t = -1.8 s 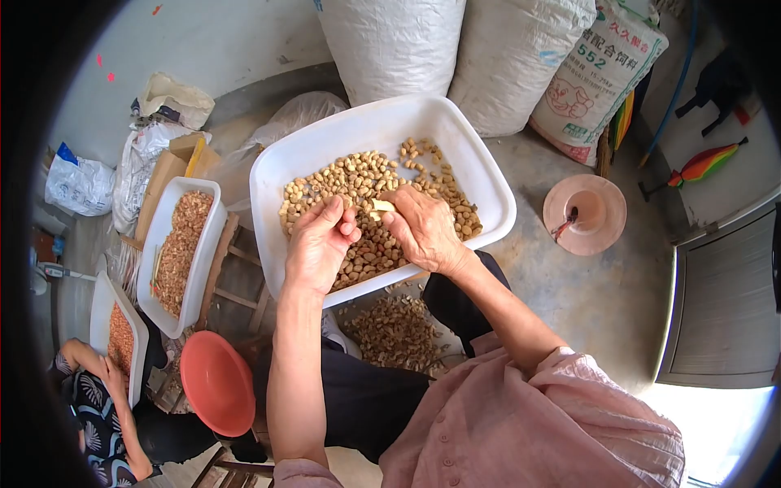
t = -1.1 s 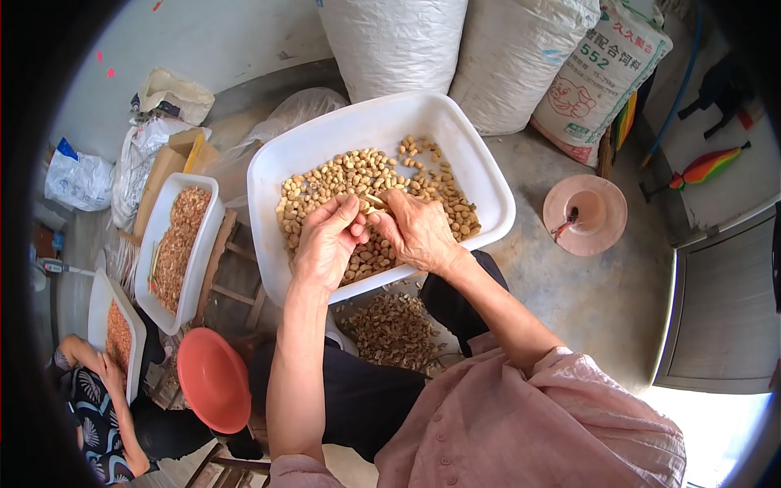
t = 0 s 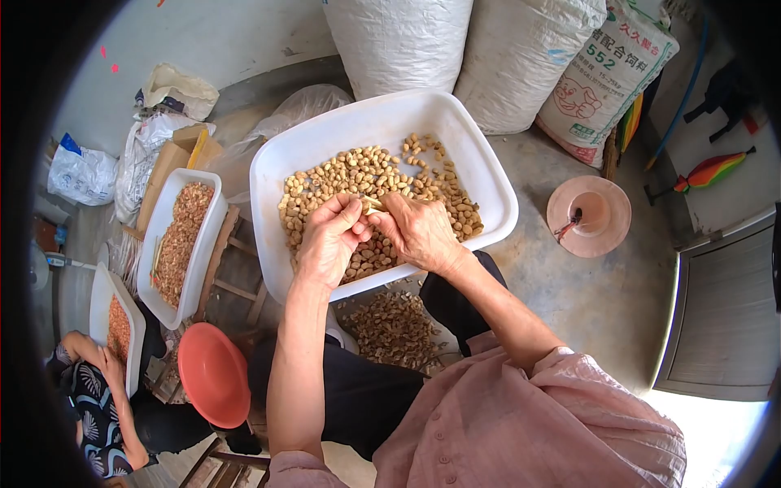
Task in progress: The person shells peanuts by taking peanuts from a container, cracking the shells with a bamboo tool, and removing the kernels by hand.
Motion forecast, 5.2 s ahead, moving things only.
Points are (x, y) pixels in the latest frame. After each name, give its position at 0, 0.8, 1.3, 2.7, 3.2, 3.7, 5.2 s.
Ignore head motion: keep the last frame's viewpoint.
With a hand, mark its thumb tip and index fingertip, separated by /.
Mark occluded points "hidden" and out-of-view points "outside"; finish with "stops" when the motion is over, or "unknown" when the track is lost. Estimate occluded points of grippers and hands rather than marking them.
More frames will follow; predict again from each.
bamboo peanut cracker: (375, 205) (377, 205) (374, 204) (376, 216) (369, 215) (394, 191) (398, 193)

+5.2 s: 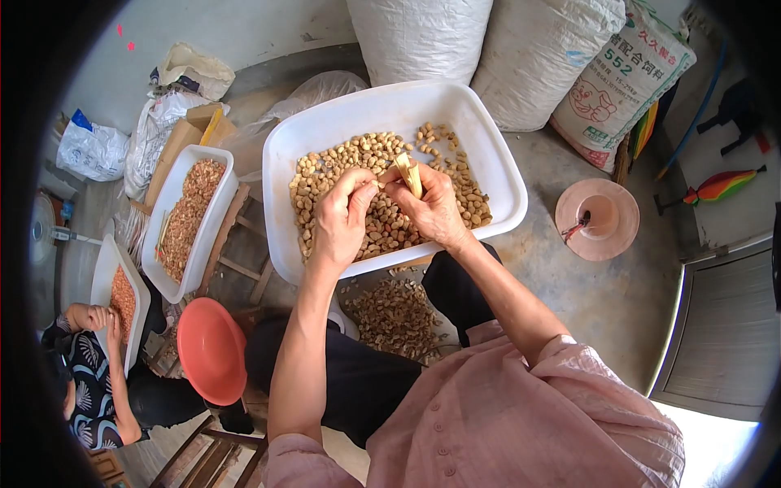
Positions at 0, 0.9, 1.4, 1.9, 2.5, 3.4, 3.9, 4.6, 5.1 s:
bamboo peanut cracker: (410, 176) (402, 182) (398, 183) (406, 179) (417, 178) (412, 179) (417, 174) (409, 158) (553, 342)
left hand: (374, 184)/(373, 181) (363, 187)/(371, 193) (373, 188)/(378, 201) (379, 190)/(375, 199) (383, 188)/(393, 206) (373, 183)/(377, 195) (369, 182)/(377, 192) (311, 193)/(323, 203) (326, 220)/(330, 224)
right hand: (393, 189)/(389, 185) (384, 197)/(382, 184) (385, 197)/(381, 185) (390, 196)/(389, 193) (398, 197)/(394, 197) (390, 189)/(393, 179) (395, 179)/(402, 176) (404, 165)/(399, 174) (403, 391)/(385, 359)

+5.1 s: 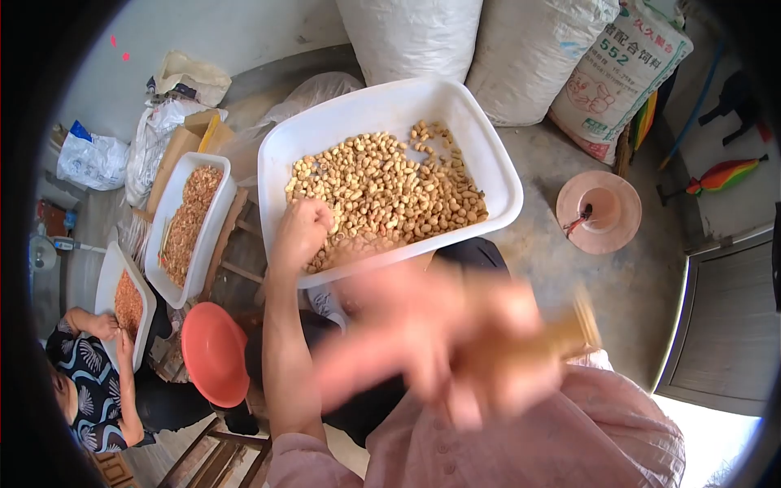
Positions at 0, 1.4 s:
bamboo peanut cracker: (547, 342) (361, 190)
left hand: (321, 222)/(325, 226) (319, 180)/(329, 182)
right hand: (394, 392)/(376, 360) (359, 200)/(377, 203)

